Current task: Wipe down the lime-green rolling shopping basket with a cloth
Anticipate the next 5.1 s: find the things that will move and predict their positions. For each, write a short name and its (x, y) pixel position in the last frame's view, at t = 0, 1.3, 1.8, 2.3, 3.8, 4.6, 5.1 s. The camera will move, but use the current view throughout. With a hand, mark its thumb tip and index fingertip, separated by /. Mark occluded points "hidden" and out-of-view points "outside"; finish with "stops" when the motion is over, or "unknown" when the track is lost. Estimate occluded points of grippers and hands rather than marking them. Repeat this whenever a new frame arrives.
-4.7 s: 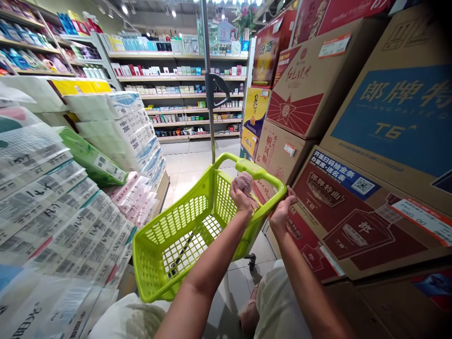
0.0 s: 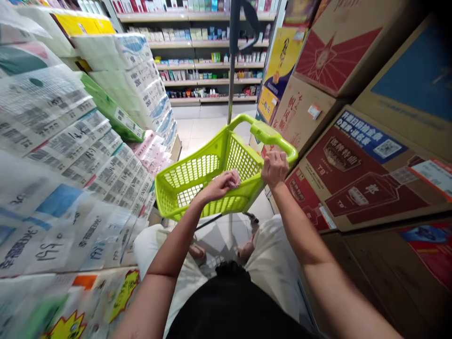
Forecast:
lime-green rolling shopping basket: (215, 176) (226, 192) (229, 191) (218, 190) (219, 184) stops
pink cleaning cloth: (234, 178) (242, 188) (244, 187) (242, 185) (231, 186) (213, 194) (186, 201)
left hand: (231, 188)/(236, 187) (244, 200)/(248, 194) (246, 200)/(248, 194) (244, 192)/(249, 188) (229, 198)/(237, 195) (213, 209)/(220, 200) (190, 214)/(195, 203)

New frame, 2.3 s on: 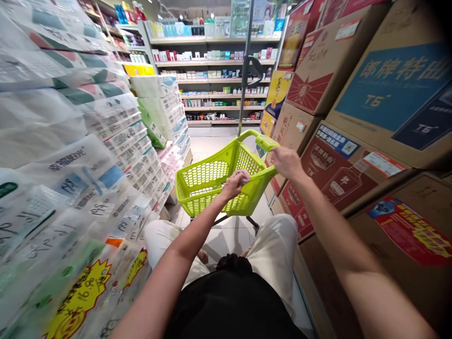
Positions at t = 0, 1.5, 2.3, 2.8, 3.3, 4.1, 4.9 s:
pink cleaning cloth: (242, 176) (234, 179) (219, 185) (197, 188) (187, 191) (193, 190) (203, 196)
left hand: (244, 182)/(248, 179) (232, 188)/(239, 187) (218, 197)/(224, 191) (199, 199)/(204, 190) (194, 200)/(196, 191) (197, 195)/(189, 192) (204, 203)/(204, 191)
right hand: (268, 156)/(268, 153) (265, 159)/(266, 164) (265, 162)/(266, 165) (263, 166)/(263, 166) stops

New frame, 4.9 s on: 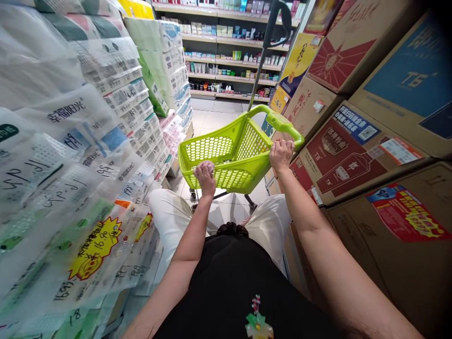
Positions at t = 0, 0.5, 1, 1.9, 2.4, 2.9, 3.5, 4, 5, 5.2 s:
pink cleaning cloth: (207, 169) (185, 170) (210, 167) (197, 168) (182, 177) (209, 172) (205, 170) (210, 169) (231, 167) (246, 165)
left hand: (208, 176)/(208, 164) (191, 175)/(186, 165) (210, 174)/(212, 160) (203, 174)/(203, 163) (189, 183)/(180, 176) (206, 180)/(205, 169) (206, 178)/(205, 167) (212, 179)/(212, 168) (234, 173)/(236, 163) (242, 172)/(248, 162)
right hand: (273, 145)/(272, 145) (271, 144)/(271, 144) (272, 144)/(271, 144) (271, 146)/(271, 145) (273, 147)/(271, 146) (269, 146)/(268, 145) (267, 146)/(266, 146) (267, 146)/(266, 146) (263, 145)/(263, 145) (260, 144)/(261, 146)

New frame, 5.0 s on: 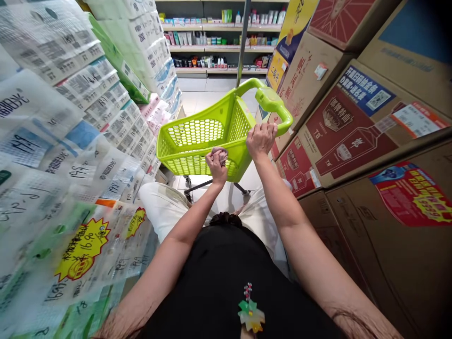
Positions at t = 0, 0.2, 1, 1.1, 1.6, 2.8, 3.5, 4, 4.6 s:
pink cleaning cloth: (220, 155) (235, 152) (229, 158) (231, 157) (237, 156) (212, 165) (196, 163) (184, 157) (179, 169)
left hand: (223, 161)/(224, 150) (232, 160)/(237, 149) (237, 158)/(244, 156) (238, 158)/(244, 156) (237, 162)/(243, 160) (217, 171)/(221, 172) (199, 171)/(204, 170) (188, 167)/(192, 165) (181, 173)/(186, 172)
right hand: (252, 128)/(253, 128) (248, 127)/(251, 129) (262, 126)/(261, 128) stops

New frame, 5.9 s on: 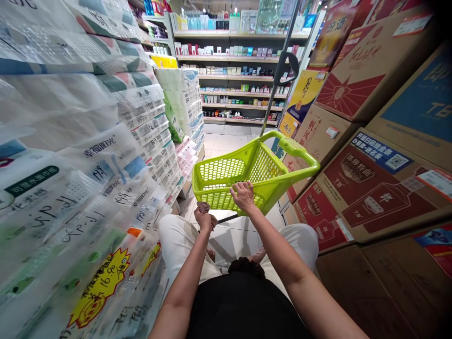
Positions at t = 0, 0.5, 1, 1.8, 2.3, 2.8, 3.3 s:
lime-green rolling shopping basket: (245, 178) (249, 178) (247, 177) (249, 176) (250, 179) (253, 178) (255, 180)
pink cleaning cloth: (203, 207) (204, 210) (208, 202) (207, 193) (213, 197) (219, 196) (211, 186)
left hand: (208, 210)/(207, 205) (205, 214)/(200, 207) (213, 209)/(211, 200) (208, 205)/(213, 194) (211, 204)/(220, 196) (218, 199)/(227, 196) (209, 191)/(217, 186)
right hand: (229, 190)/(230, 189) (237, 189)/(240, 192) (246, 188)/(248, 190) (233, 197)/(232, 200) (242, 197)/(239, 201) (245, 204)/(241, 208) (250, 205)/(246, 210)

